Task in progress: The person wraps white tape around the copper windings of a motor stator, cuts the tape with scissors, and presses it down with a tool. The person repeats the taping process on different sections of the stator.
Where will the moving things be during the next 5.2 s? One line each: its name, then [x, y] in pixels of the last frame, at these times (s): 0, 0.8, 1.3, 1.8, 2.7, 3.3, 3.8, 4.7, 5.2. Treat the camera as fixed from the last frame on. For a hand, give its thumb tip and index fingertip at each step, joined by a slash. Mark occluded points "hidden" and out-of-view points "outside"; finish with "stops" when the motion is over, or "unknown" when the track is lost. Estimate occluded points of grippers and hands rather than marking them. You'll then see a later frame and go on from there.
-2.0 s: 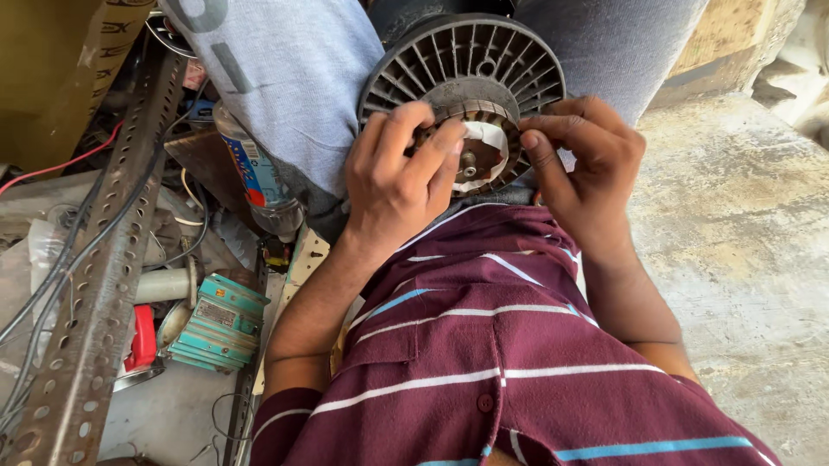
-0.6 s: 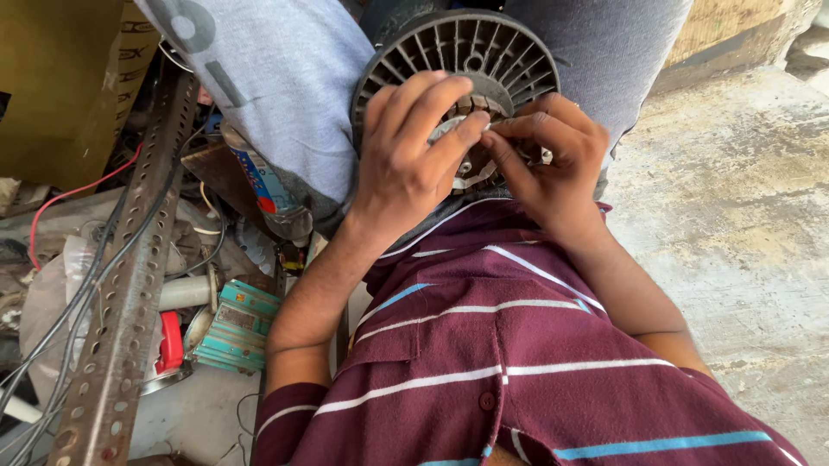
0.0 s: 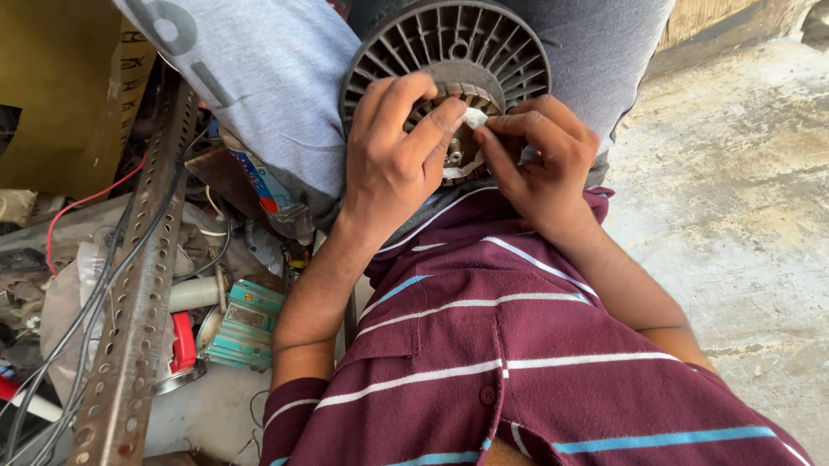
motor stator with copper windings and shaft: [457, 136] [461, 138] [464, 130] [462, 130] [460, 136] [463, 135] [463, 137] [455, 155] [455, 124]
left hand: [453, 124]/[459, 103] [462, 122]/[454, 106] [463, 117]/[452, 100] [456, 117]/[443, 103] [446, 134]/[429, 119] [461, 123]/[465, 104] [466, 186]/[468, 109] [468, 165]/[429, 172] [455, 148]/[460, 143]
right hand: [487, 131]/[500, 128] [479, 125]/[490, 120] [479, 123]/[491, 114] [476, 119]/[488, 113] [488, 124]/[493, 114] [484, 135]/[498, 123] [487, 141]/[501, 118] [489, 145]/[470, 130] [479, 126]/[493, 128]

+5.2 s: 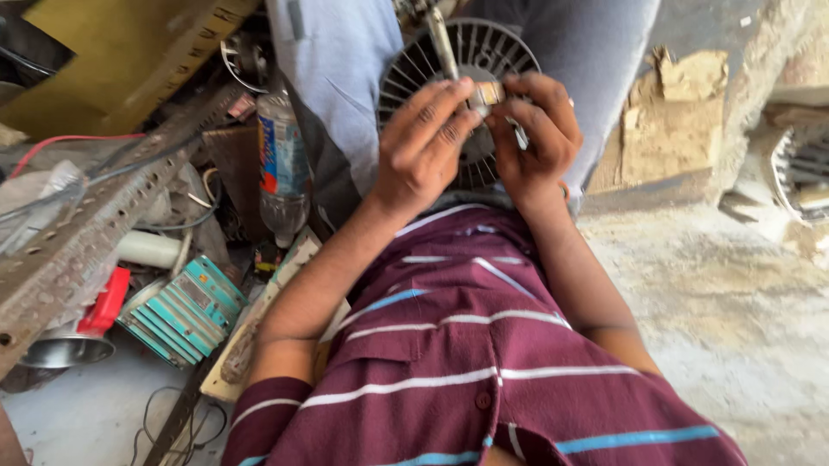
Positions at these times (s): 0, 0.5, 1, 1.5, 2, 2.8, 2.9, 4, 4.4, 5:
left hand: [465, 122]/[473, 109] [494, 126]/[482, 45] [501, 122]/[483, 75] [487, 127]/[463, 100] [480, 121]/[475, 110] [472, 113]/[472, 103] [472, 113]/[470, 105] [474, 112]/[471, 104] [476, 108]/[484, 96] [472, 112]/[473, 102]
right hand: [487, 113]/[499, 109] [494, 118]/[514, 92] [494, 117]/[523, 99] [486, 114]/[504, 110] [486, 107]/[501, 103] [491, 105]/[491, 100] [491, 106]/[491, 102] [495, 97]/[500, 95] stops

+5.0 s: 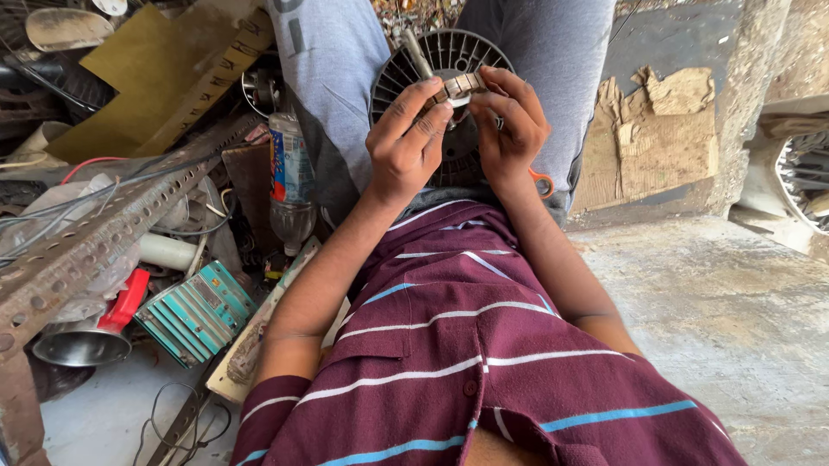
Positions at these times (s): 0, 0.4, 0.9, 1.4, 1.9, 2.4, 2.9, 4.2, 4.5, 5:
motor stator with copper windings and shaft: [451, 89] [449, 95] [447, 103] [453, 96] [444, 99] [429, 93] [433, 85] [473, 80] stops
left hand: [449, 110]/[449, 99] [468, 106]/[457, 74] [454, 112]/[444, 72] [457, 106]/[447, 74] [451, 110]/[431, 85] [436, 96]/[409, 67] [432, 91]/[406, 72] [464, 94]/[460, 63] [481, 105]/[473, 95] [480, 99]/[474, 88]
right hand: [471, 93]/[477, 91] [478, 93]/[487, 85] [472, 105]/[482, 99] [475, 105]/[483, 97] [473, 106]/[474, 103] [457, 100]/[464, 89] [461, 100]/[466, 86] [488, 93]/[500, 88] stops

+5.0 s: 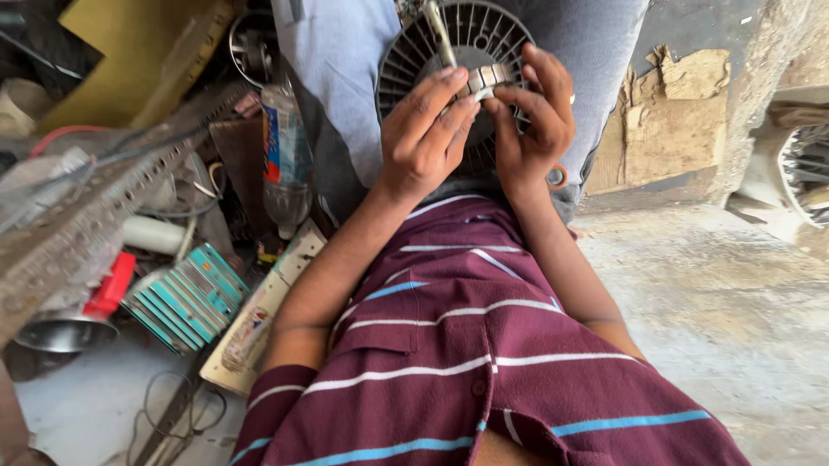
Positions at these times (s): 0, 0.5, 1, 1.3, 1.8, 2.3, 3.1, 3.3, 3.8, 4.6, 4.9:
motor stator with copper windings and shaft: [474, 83] [467, 81] [469, 79] [472, 78] [470, 71] [472, 77] [473, 92] [472, 94] [494, 106] [496, 126] [485, 137]
left hand: [476, 102]/[469, 91] [484, 93]/[464, 60] [450, 92]/[459, 67] [480, 100]/[475, 88] [479, 95]/[477, 86] [477, 91]/[475, 83] [416, 115]/[415, 79] [423, 126]/[421, 86] [446, 131]/[449, 113] [435, 157]/[423, 79] [440, 175]/[465, 77]
right hand: [487, 91]/[498, 87] [486, 92]/[499, 87] [484, 93]/[501, 85] [487, 88]/[498, 83] [488, 87]/[499, 82] [492, 87]/[503, 80] [499, 110]/[516, 104] [496, 107]/[515, 99] [449, 136]/[531, 55] [469, 181]/[545, 51] [447, 184]/[528, 79]

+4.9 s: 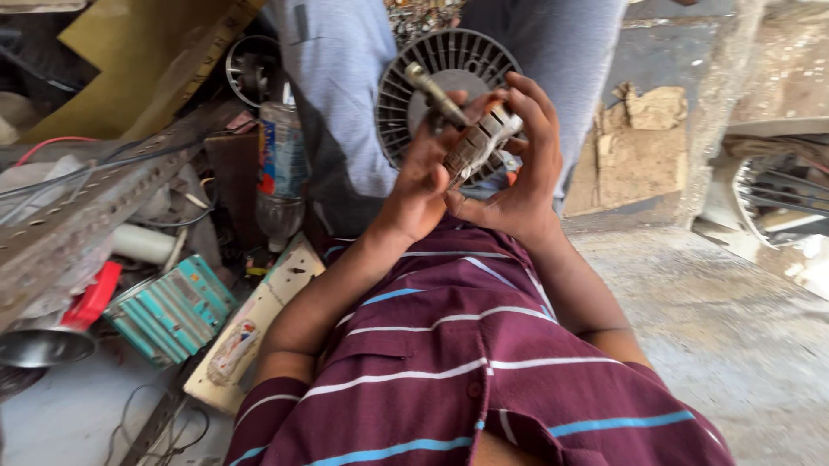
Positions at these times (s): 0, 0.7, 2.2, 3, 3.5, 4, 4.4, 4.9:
motor stator with copper windings and shaft: [478, 141] [457, 150] [446, 103] [456, 119] [459, 126] [471, 102] stops
left hand: [437, 172]/[459, 89] [435, 190]/[460, 90] [428, 97]/[426, 74] [428, 87]/[441, 76] outside unknown
right hand: [441, 185]/[517, 89] [502, 183]/[566, 84] [459, 136]/[462, 116] [480, 128]/[480, 114] [485, 165]/[478, 139] outside outside outside

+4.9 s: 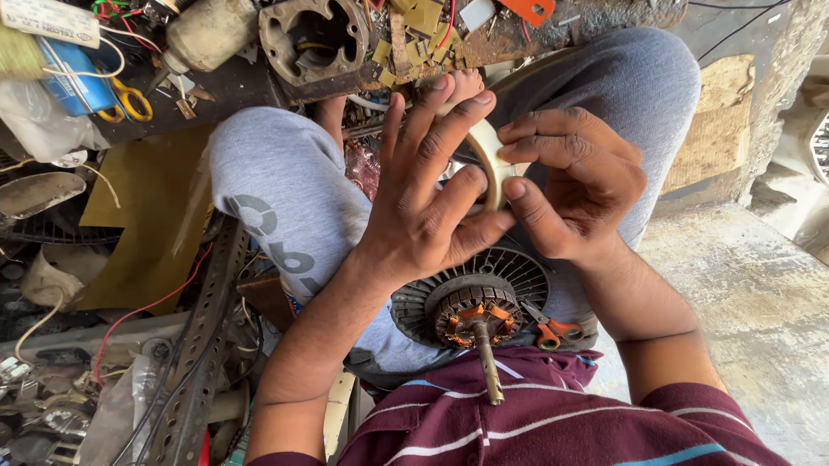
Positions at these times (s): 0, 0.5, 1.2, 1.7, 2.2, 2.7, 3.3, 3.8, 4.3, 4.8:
roll of white tape: [477, 162] [470, 178] [471, 189] [510, 207] [378, 348] [403, 360] [422, 370] [421, 376] [404, 347] [422, 342]
left hand: [512, 218]/[472, 187] [500, 206]/[483, 187] [509, 230]/[484, 187] [486, 248]/[441, 234] [404, 366]/[352, 353] [433, 407]/[387, 373] [464, 422]/[422, 386] [455, 425]/[416, 395] [439, 383]/[403, 362] [445, 349]/[431, 336]
right hand: [512, 178]/[515, 152] [512, 158]/[523, 159] [528, 190]/[530, 156] [599, 131]/[607, 144] [529, 293]/[522, 295] [510, 315]/[527, 302] [532, 305]/[564, 301] [501, 327]/[509, 353] [508, 326]/[512, 324] [520, 309]/[510, 309]

